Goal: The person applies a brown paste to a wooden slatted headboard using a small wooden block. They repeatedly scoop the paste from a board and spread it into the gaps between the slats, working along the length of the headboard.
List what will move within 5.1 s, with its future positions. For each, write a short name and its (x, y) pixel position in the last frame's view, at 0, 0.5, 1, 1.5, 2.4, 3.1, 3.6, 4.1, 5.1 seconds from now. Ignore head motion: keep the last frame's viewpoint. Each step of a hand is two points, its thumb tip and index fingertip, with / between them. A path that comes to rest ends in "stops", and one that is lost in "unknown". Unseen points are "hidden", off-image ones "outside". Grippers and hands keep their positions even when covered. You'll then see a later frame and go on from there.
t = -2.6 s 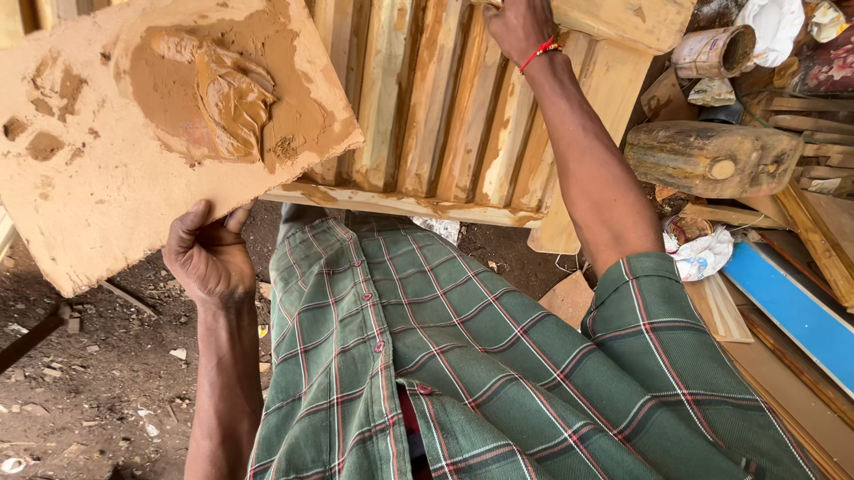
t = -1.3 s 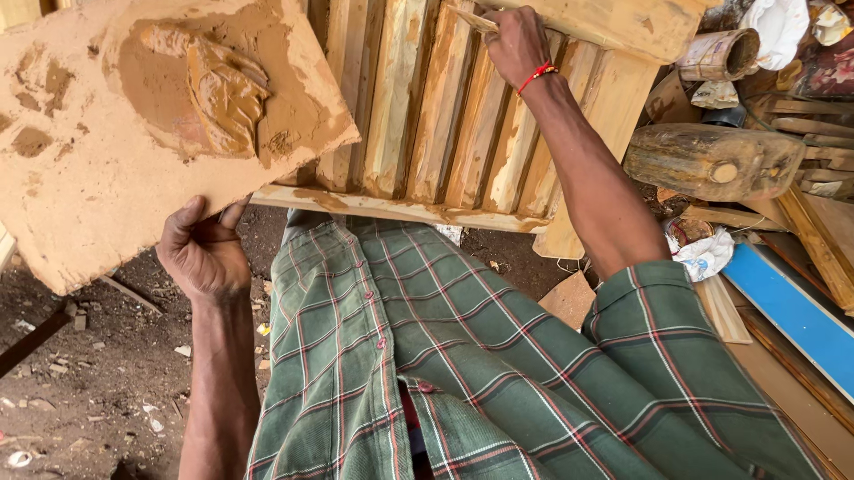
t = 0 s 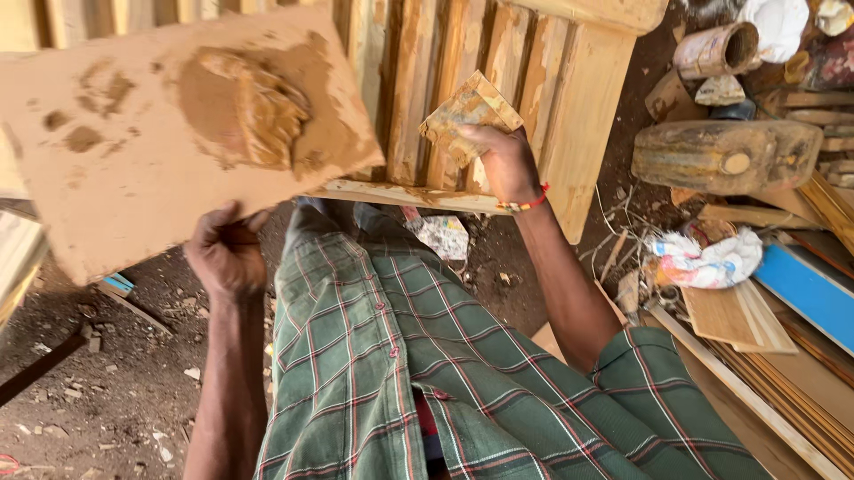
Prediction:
flat board with brown paste: (187, 140) (237, 125) (189, 163) (191, 188) (194, 195) (195, 198) (195, 197) (191, 197) (190, 146)
small flat wooden scraper block: (470, 117) (441, 219) (505, 47) outside (470, 49) (471, 110) (472, 154) (494, 142) (480, 60)
left hand: (223, 208)/(229, 205) (247, 193)/(250, 191) (210, 229)/(213, 230) (216, 259)/(221, 256) (223, 262)/(228, 261) (223, 267)/(228, 265) (223, 264)/(226, 264) (228, 258)/(230, 256) (215, 210)/(219, 210)
right hand: (471, 122)/(455, 110) (454, 226)/(426, 212) (499, 63)/(516, 55) (484, 3)/outside (485, 60)/(477, 50) (488, 116)/(474, 110) (482, 161)/(471, 152) (483, 155)/(482, 126) (479, 75)/(488, 57)

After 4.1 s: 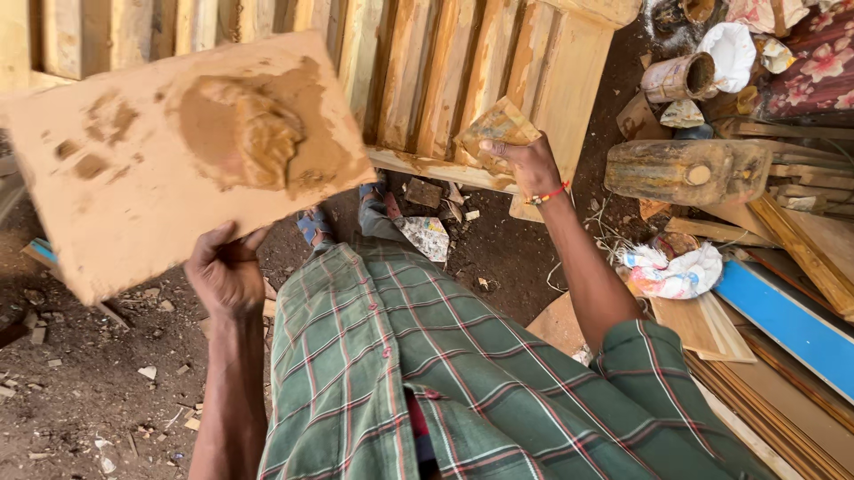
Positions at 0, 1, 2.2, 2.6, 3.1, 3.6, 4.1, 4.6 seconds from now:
flat board with brown paste: (190, 160) (195, 107) (175, 140) (176, 141) (187, 131) (196, 131) (228, 127) (221, 131)
small flat wooden scraper block: (498, 135) (484, 62) hidden (455, 10) (445, 86) (430, 145) (423, 114) (381, 209)
left hand: (221, 228)/(224, 225) (214, 175)/(219, 176) (196, 213)/(201, 211) (196, 211)/(200, 211) (202, 206)/(207, 207) (204, 206)/(212, 205) (244, 194)/(247, 193) (236, 195)/(236, 190)
right hand: (487, 146)/(487, 119) (482, 76)/(492, 60) unknown

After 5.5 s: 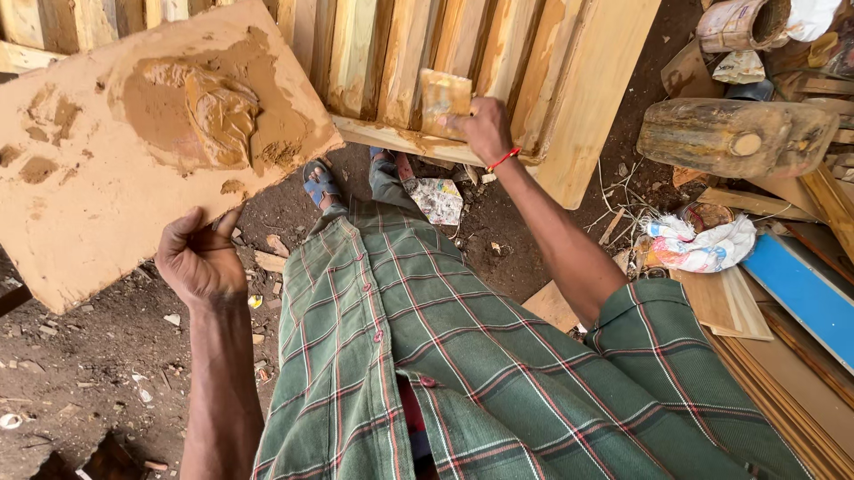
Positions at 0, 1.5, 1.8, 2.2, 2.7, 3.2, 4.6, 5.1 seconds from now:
flat board with brown paste: (149, 149) (140, 113) (100, 131) (111, 129) (114, 140) (90, 143) outside outside
small flat wooden scraper block: (446, 103) (502, 150) (527, 143) (487, 127) (493, 121) (431, 104) (289, 91) (202, 100)
left hand: (182, 217)/(185, 218) (151, 190)/(159, 190) (124, 201)/(127, 199) (139, 203)/(141, 202) (139, 210)/(144, 211) (123, 220)/(126, 220) (4, 328)/(4, 327) outside
right hand: (446, 116)/(457, 118) (505, 155)/(519, 146) (530, 136)/(551, 119) (500, 120)/(520, 108) (476, 109)/(501, 95) (452, 106)/(477, 90) (290, 83)/(310, 66) (200, 91)/(219, 72)

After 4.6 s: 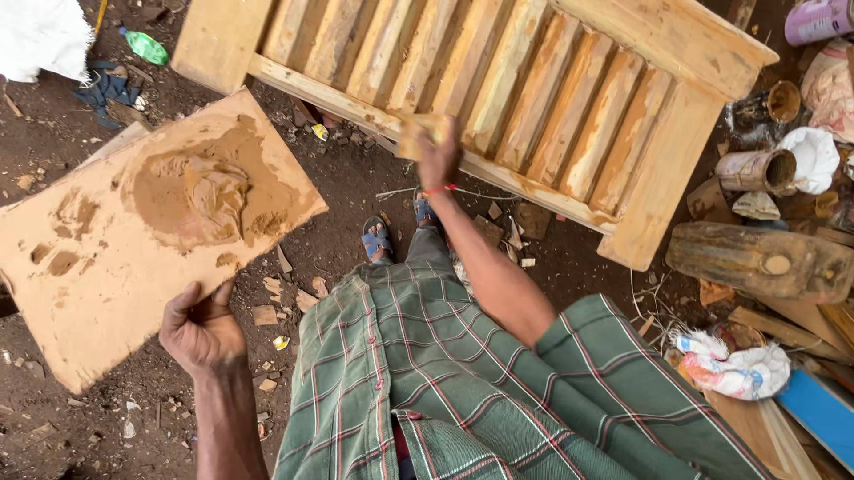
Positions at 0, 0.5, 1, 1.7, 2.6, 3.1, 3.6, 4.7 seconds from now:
flat board with brown paste: (153, 233) (105, 276) (104, 297) (158, 239) (160, 218) (178, 208) (183, 209) (181, 190)
small flat wooden scraper block: (422, 136) (357, 134) (301, 168) (445, 82) (425, 13) (428, 39) (412, 82) (395, 114)
left hand: (181, 291)/(183, 291) (153, 328)/(154, 327) (143, 349)/(143, 347) (197, 290)/(197, 287) (206, 274)/(209, 269) (217, 263)/(221, 259) (219, 262)/(222, 260) (218, 249)/(222, 247)
right hand: (424, 130)/(444, 120) (359, 127)/(376, 115) (306, 164)/(315, 146) (444, 80)/(449, 60) (417, 25)/(408, 2) (424, 44)/(417, 16) (405, 83)/(394, 66) (392, 103)/(386, 94)

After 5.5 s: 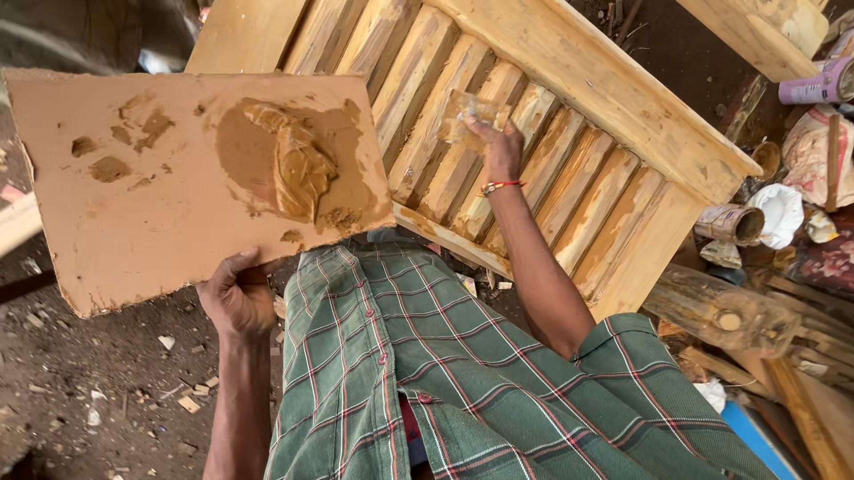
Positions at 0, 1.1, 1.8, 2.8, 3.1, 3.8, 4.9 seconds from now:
flat board with brown paste: (207, 184) (151, 0) outside outside outside outside outside
small flat wooden scraper block: (474, 120) (417, 108) (427, 108) (437, 81) (448, 78) (437, 81) (464, 116)
left hand: (242, 252)/(234, 242) (175, 111)/(179, 105) (144, 56)/(156, 57) (158, 65)/(168, 67) (169, 74)/(178, 70) (179, 79)/(184, 71) (197, 83)/(205, 78)
right hand: (472, 124)/(488, 115) (414, 136)/(434, 97) (428, 136)/(441, 102) (443, 111)/(452, 75) (448, 116)/(451, 74) (438, 115)/(448, 80) (461, 152)/(474, 117)

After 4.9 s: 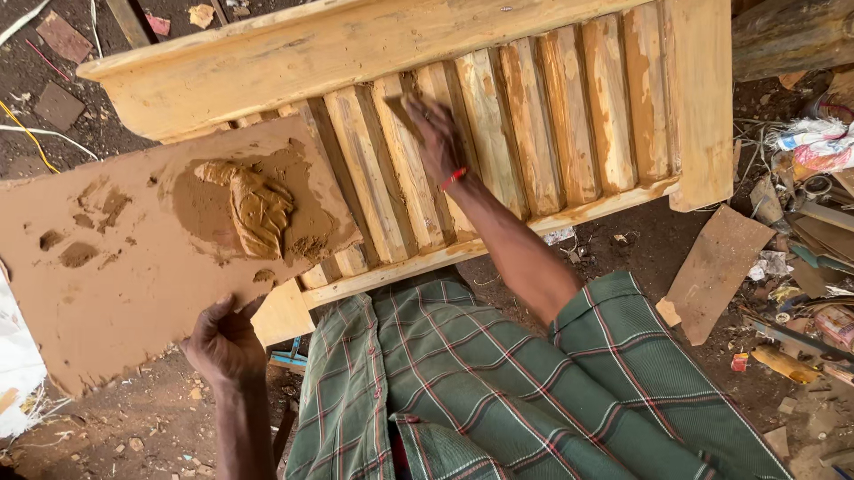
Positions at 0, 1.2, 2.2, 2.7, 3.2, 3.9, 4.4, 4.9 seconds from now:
flat board with brown paste: (173, 251) (177, 247) (197, 241) (209, 246) (199, 239) (209, 248) (207, 252) (218, 248)
small flat wooden scraper block: (404, 115) (437, 101) (432, 113) (434, 150) (422, 138) (405, 136) (400, 130) (424, 169)
left hand: (216, 306)/(216, 299) (225, 298)/(226, 290) (240, 293)/(247, 291) (246, 296)/(245, 290) (244, 299)/(246, 293) (250, 303)/(256, 295) (252, 305)/(251, 293) (260, 296)/(264, 291)
right hand: (431, 140)/(411, 108) (439, 118)/(436, 92) (441, 113)/(430, 83) (456, 166)/(435, 133) (444, 158)/(425, 130) (431, 135)/(405, 100) (423, 132)/(403, 97) (441, 181)/(425, 150)

